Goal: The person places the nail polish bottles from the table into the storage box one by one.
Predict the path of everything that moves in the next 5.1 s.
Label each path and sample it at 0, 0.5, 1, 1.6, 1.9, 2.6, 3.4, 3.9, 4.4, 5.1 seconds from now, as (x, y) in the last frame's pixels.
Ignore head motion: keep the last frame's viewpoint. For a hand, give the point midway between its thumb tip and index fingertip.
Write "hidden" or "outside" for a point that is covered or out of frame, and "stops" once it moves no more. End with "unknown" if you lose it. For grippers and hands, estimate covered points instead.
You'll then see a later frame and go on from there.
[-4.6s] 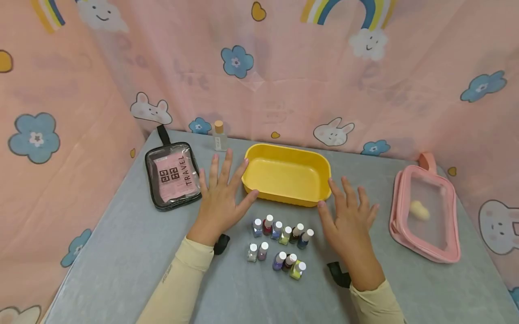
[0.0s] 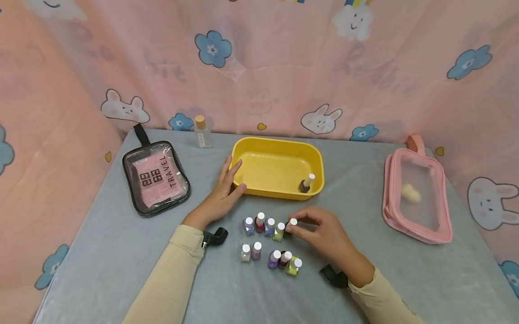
dark brown nail polish bottle: (290, 227) (289, 227) (315, 179) (301, 175) (300, 180) (298, 183) stops
yellow nail polish bottle: (294, 266) (294, 266) (294, 266) (294, 266) (294, 266) (294, 266) (294, 265) (297, 257) (298, 167) (293, 180)
right hand: (294, 225) (292, 224) (318, 178) (307, 170) (307, 176) (316, 175) (297, 264) (300, 250) (303, 163) (299, 178)

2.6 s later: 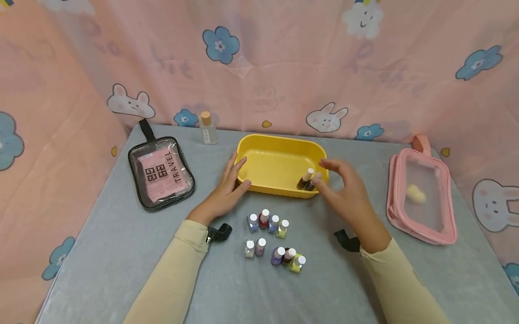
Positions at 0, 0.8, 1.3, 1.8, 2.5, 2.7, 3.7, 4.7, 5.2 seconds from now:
yellow nail polish bottle: (298, 264) (298, 263) (301, 254) (303, 165) (297, 178) (298, 178) (295, 181) stops
dark maroon nail polish bottle: (289, 257) (289, 257) (289, 257) (289, 257) (289, 257) (289, 257) (288, 255) (296, 160) (291, 173)
right hand: (322, 174) (301, 262) (305, 248) (309, 161) (303, 176) (303, 172) (291, 253) (304, 159) (299, 170)

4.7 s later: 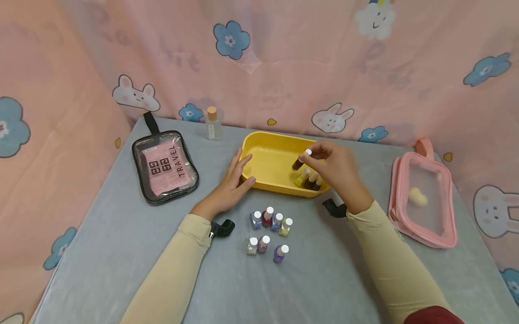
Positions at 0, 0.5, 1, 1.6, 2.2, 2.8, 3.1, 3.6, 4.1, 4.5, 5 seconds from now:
dark maroon nail polish bottle: (302, 159) (296, 172) (297, 175) (297, 178) stops
pale lime nail polish bottle: (285, 227) (285, 227) (285, 227) (285, 227) (285, 227) (286, 228) (286, 228) (303, 182) (289, 172) (288, 178) (287, 178)
right hand: (310, 158) (304, 169) (304, 173) (303, 176) (306, 197) (289, 227) (289, 226) (306, 182) (294, 170) (292, 177) (288, 169)

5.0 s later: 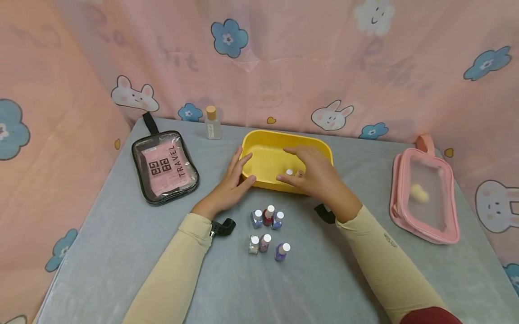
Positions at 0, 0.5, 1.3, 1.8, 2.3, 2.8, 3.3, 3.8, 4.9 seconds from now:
purple nail polish bottle: (282, 252) (282, 252) (282, 251) (294, 199) (279, 165) (279, 171) stops
right hand: (288, 168) (286, 242) (286, 252) (297, 201) (285, 164) (285, 173) (287, 168) (281, 218) (281, 218)

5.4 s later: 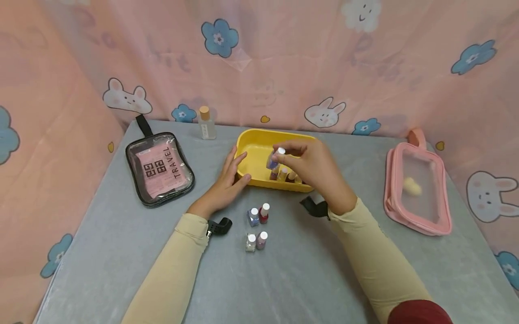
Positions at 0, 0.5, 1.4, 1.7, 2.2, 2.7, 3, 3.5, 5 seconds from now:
periwinkle nail polish bottle: (276, 158) (266, 168) (266, 172) stops
red nail polish bottle: (264, 213) (264, 213) (264, 213) (264, 213) (263, 213) (262, 213) (269, 179) (259, 162) (261, 168)
right hand: (280, 157) (270, 164) (271, 162) (268, 192) (268, 211) (268, 211) (274, 177) (266, 159) (271, 209)

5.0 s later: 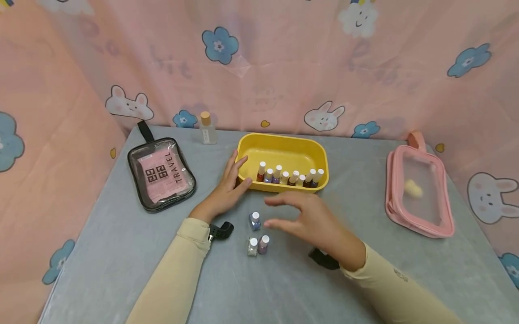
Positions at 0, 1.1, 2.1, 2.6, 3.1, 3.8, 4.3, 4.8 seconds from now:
mauve pink nail polish bottle: (264, 245) (264, 243) (254, 168) stops
right hand: (272, 212) (270, 243) (261, 169) (262, 171) (260, 185) (260, 215) stops

